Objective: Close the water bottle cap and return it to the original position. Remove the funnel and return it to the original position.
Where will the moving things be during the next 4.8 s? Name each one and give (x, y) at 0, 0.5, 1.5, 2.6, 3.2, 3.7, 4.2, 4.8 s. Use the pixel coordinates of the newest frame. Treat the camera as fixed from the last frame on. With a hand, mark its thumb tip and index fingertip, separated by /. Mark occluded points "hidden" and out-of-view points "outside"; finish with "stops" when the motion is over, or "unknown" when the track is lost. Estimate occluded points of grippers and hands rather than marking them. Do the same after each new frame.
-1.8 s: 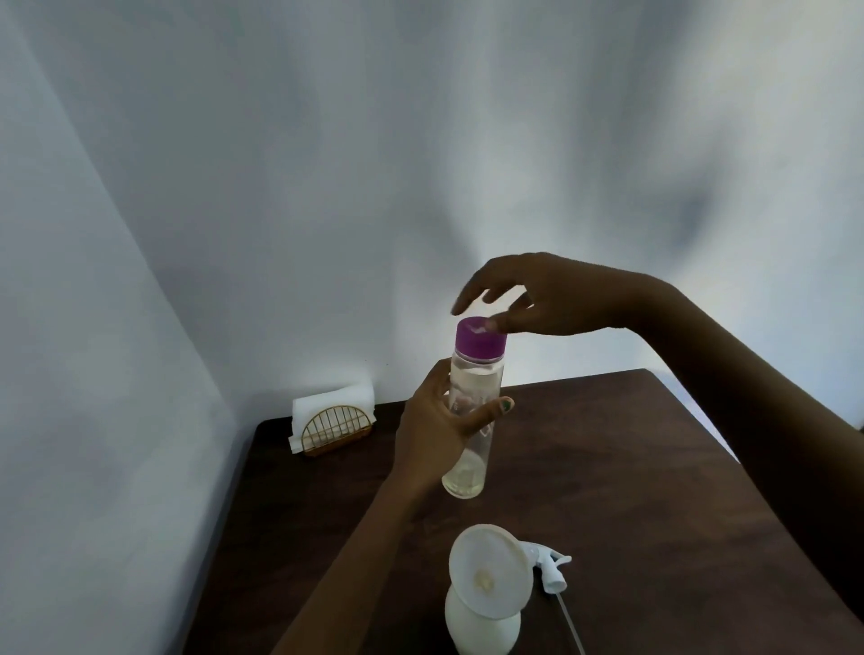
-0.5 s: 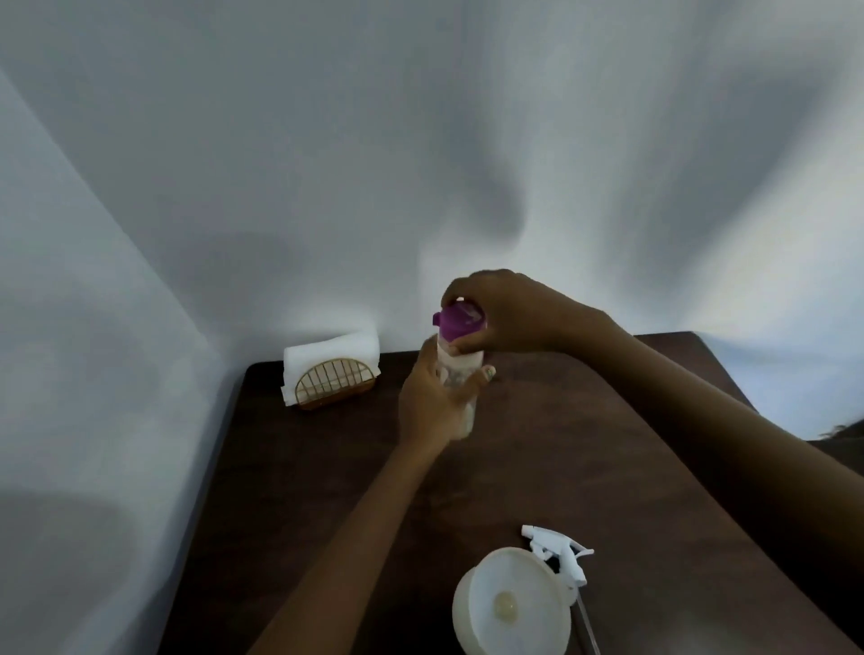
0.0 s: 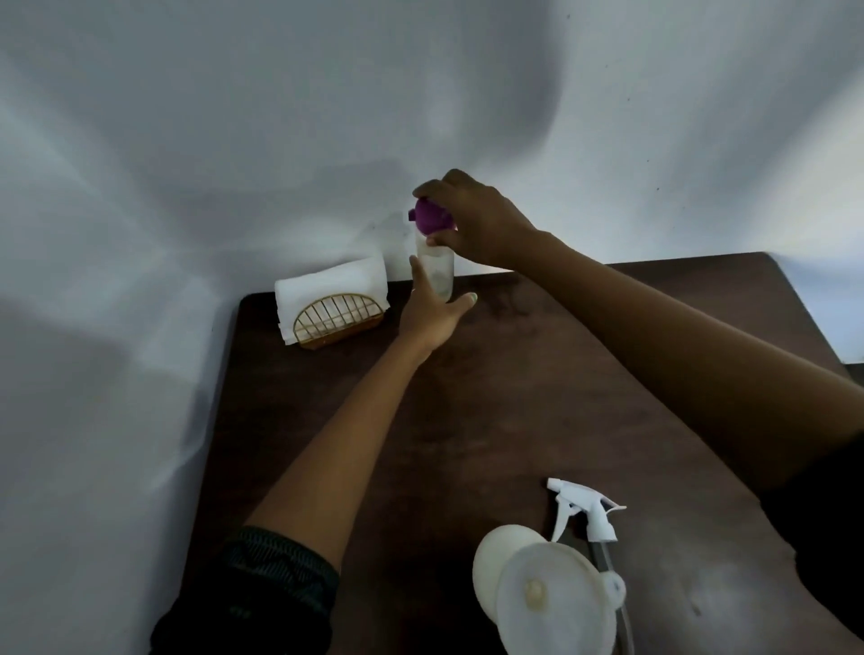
clear water bottle with purple cap: (435, 254) (436, 253) (421, 317) stops
white funnel: (552, 602) (552, 602) (554, 604) (569, 610) (557, 477) (516, 360) (507, 297) (510, 343)
translucent spray bottle: (499, 565) (499, 565) (505, 573) (507, 559) (500, 632) stops
left hand: (478, 291)/(412, 252) (469, 299)/(405, 257) (520, 619)/(498, 541) (529, 629)/(490, 540) (513, 493)/(503, 447) (533, 371)/(480, 347) (521, 319)/(475, 298) (469, 468)/(445, 435)
right hand: (432, 241)/(422, 190) (436, 247)/(427, 188) (588, 581)/(572, 580) (624, 618)/(598, 603) (604, 473)/(589, 464) (538, 382)/(538, 331) (519, 322)/(534, 268) (569, 455)/(570, 432)

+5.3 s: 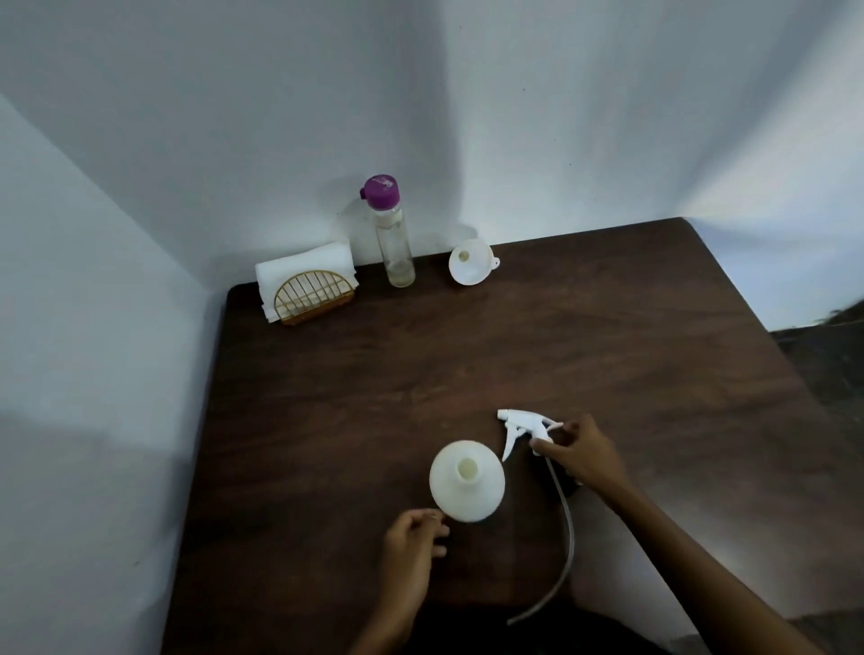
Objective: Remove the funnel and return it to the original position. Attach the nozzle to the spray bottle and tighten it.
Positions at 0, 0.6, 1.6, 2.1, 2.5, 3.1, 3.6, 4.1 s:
white spray nozzle with tube: (529, 427) (543, 402) (670, 277) (681, 297) (601, 322) (476, 430) (474, 442) (473, 442)
left hand: (434, 518)/(445, 519) (554, 617)/(547, 608) (481, 477)/(492, 477) (473, 475)/(482, 467) (471, 475)/(465, 446) (469, 476)/(464, 451) (473, 486)/(461, 451) (467, 481)/(456, 454)
right hand: (527, 444)/(560, 436) (541, 423)/(556, 438) (638, 262)/(635, 269) (643, 288)/(657, 302) (553, 344)/(576, 336) (467, 469)/(463, 441) (468, 481)/(458, 460) (457, 482)/(473, 461)

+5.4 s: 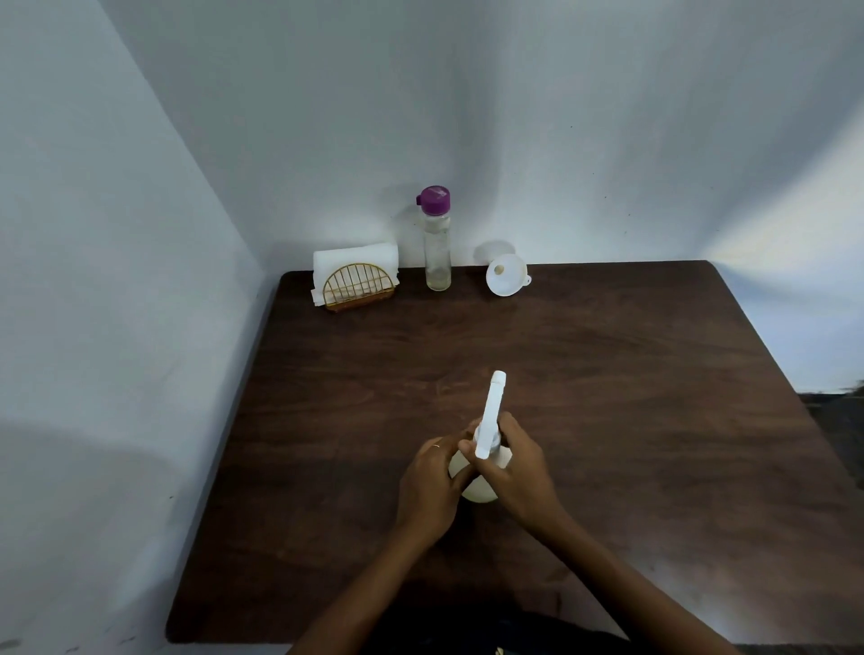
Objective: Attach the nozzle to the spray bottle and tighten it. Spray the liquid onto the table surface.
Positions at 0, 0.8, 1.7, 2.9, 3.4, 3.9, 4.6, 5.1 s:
translucent spray bottle: (479, 477) (478, 478) (483, 475) (490, 469) (500, 481) (528, 531) (576, 560) (598, 585)
white spray nozzle with tube: (490, 417) (492, 420) (496, 423) (502, 425) (504, 421) (506, 417) (560, 434) (595, 460)
left hand: (481, 455)/(472, 432) (476, 458)/(473, 432) (493, 455)/(477, 428) (499, 459)/(478, 442) (523, 500)/(509, 450) (548, 526)/(517, 485) (603, 548)/(569, 516) (623, 573)/(594, 541)
right hand: (460, 445)/(473, 433) (453, 447)/(477, 421) (482, 453)/(482, 434) (483, 461)/(533, 428) unknown

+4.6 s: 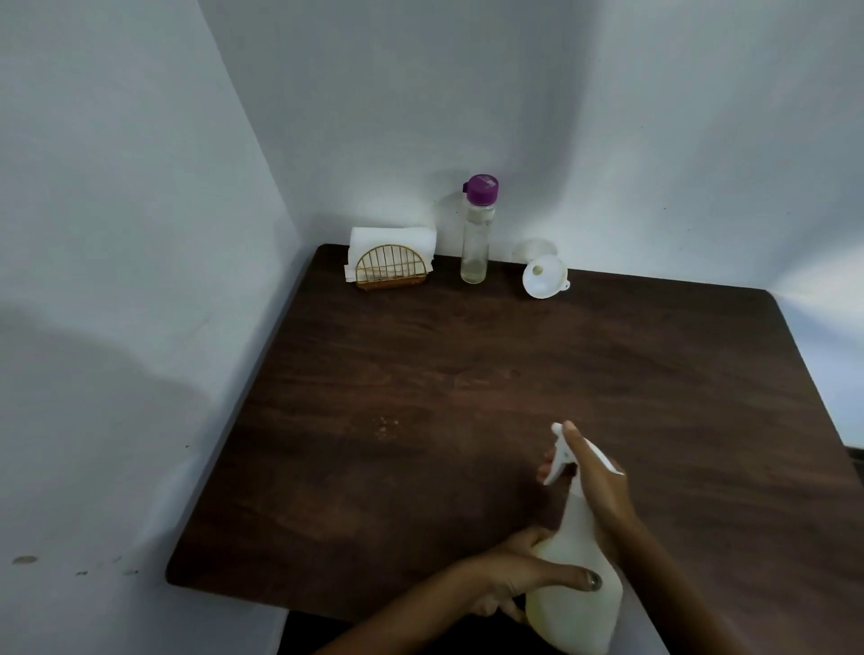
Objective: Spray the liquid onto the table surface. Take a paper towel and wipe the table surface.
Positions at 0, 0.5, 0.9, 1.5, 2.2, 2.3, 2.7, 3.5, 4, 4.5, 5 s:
translucent spray bottle: (575, 583) (594, 613) (588, 527) (610, 372) (620, 276) stops
white spray nozzle with tube: (579, 454) (613, 486) (632, 418) (646, 301) (651, 217) (651, 221) (644, 227) stops
left hand: (607, 579)/(574, 537) (624, 609)/(597, 567) (640, 556)/(590, 478) (638, 399)/(595, 339) (649, 308)/(609, 261) (646, 308)/(608, 263) (564, 330)/(559, 312) (351, 260)/(350, 255) (354, 237)/(358, 242) (352, 240)/(356, 240) (346, 243)/(352, 244)
right hand: (564, 430)/(549, 436) (599, 458)/(581, 467) (592, 444)/(595, 434) (622, 324)/(633, 325) (632, 241)/(640, 242) (631, 246)/(642, 241) (612, 313)/(619, 306) (437, 257)/(439, 252) (437, 247)/(439, 249) (441, 247)/(439, 247) (446, 244)/(445, 245)

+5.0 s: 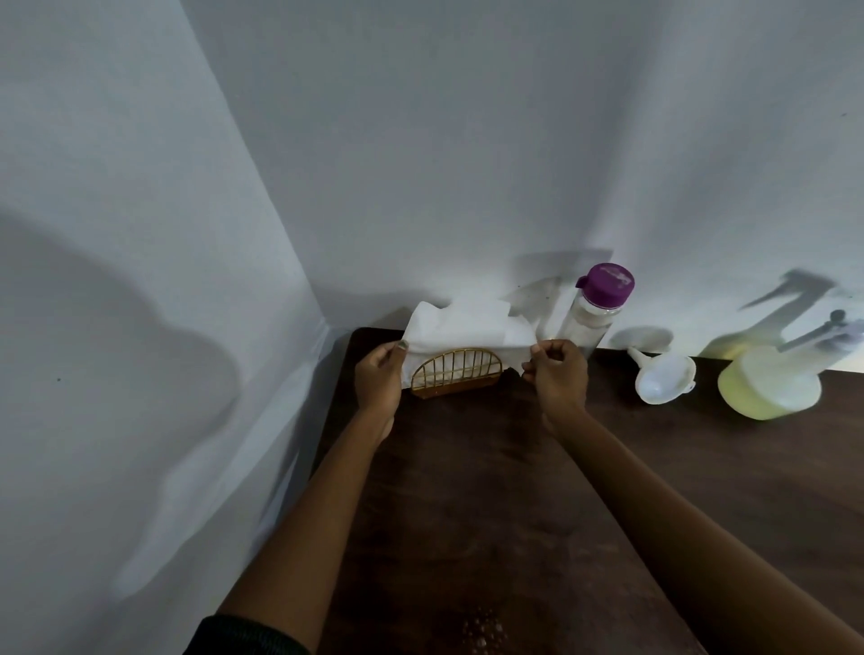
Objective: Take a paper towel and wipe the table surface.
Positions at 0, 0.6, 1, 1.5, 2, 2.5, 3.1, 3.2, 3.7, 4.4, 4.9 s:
white paper towel: (468, 330) (456, 328) (456, 324) (449, 339) (461, 341) (495, 336) (518, 385) (521, 409) (649, 654) outside outside
left hand: (400, 345)/(406, 342) (401, 348)/(407, 342) (398, 330)/(392, 316) (437, 306)/(434, 316) (431, 324)/(429, 325) (438, 323)/(430, 315) (411, 360)/(428, 369) (445, 393)/(477, 404) (602, 594)/(609, 568) outside outside
right hand: (540, 346)/(539, 346) (485, 332)/(495, 327) (471, 332)/(480, 333) (466, 362)/(463, 367) (501, 335)/(497, 335) (535, 292)/(532, 296) (550, 344)/(539, 346) (557, 368)/(546, 367) (697, 631)/(659, 561) outside outside

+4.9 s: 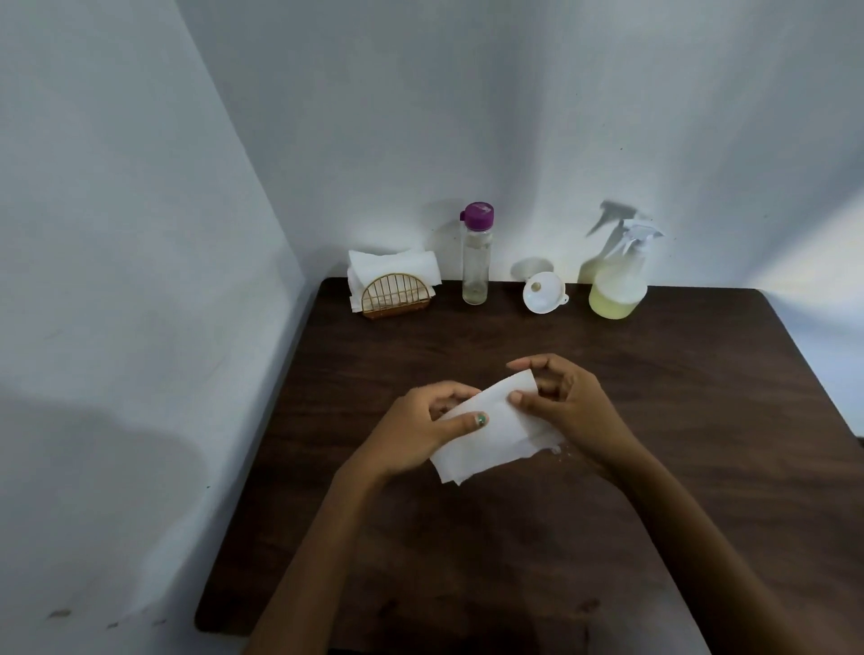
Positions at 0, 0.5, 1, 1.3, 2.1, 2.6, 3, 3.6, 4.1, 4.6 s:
white paper towel: (495, 428) (481, 421) (484, 426) (488, 433) (485, 461) (531, 387) (418, 396) (511, 350) (369, 528) (523, 372)
left hand: (485, 413)/(487, 394) (463, 386)/(468, 416) (455, 395)/(469, 407) (474, 417)/(476, 404) (472, 435)/(466, 425) (355, 458)/(342, 447) (324, 445)/(314, 426) stops
right hand: (511, 395)/(509, 368) (509, 404)/(495, 396) (497, 415)/(476, 435) (487, 440)/(485, 417) (508, 417)/(487, 420) (541, 393)/(543, 376) (406, 413)/(402, 394) (490, 375)/(486, 357) (383, 543)/(369, 542) (492, 392)/(499, 377)

